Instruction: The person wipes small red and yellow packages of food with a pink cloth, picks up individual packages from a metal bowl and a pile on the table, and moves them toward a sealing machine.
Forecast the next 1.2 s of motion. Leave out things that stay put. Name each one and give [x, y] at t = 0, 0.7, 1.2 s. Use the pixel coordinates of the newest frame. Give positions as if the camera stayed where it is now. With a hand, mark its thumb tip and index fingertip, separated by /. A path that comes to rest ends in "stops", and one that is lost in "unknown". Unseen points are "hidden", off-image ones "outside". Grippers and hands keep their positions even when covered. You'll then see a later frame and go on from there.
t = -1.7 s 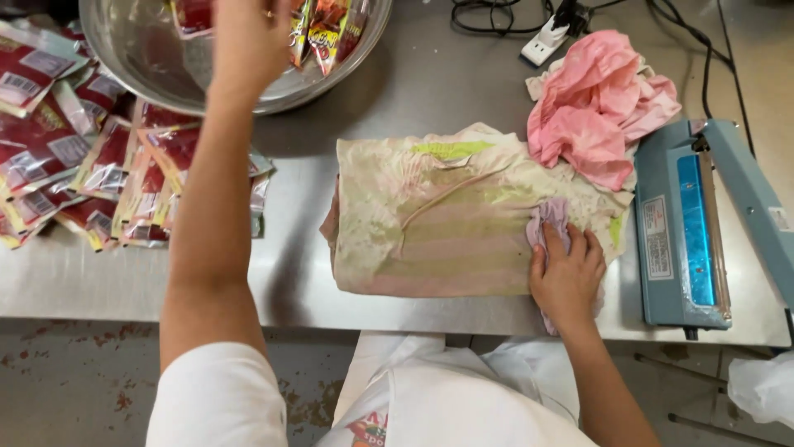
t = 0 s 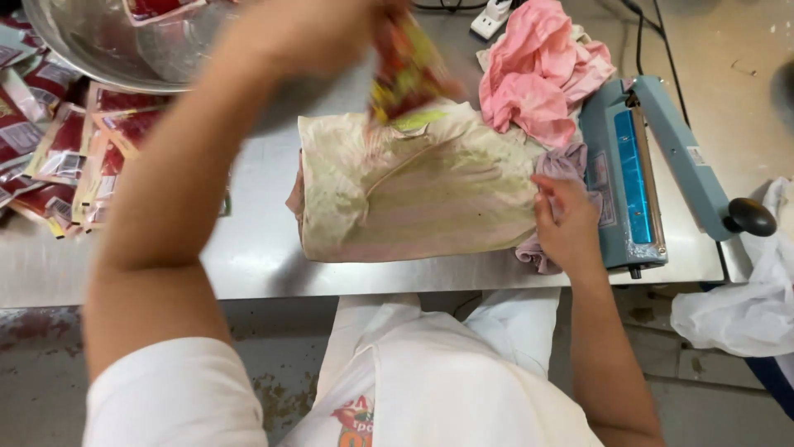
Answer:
red and yellow food packet: [407, 68] [469, 203] [482, 197]
left hand: [408, 29]/[419, 25] [451, 171]/[468, 136] [443, 170]/[449, 169]
right hand: [536, 198]/[532, 177] [505, 196]/[504, 194] [538, 195]/[539, 197]

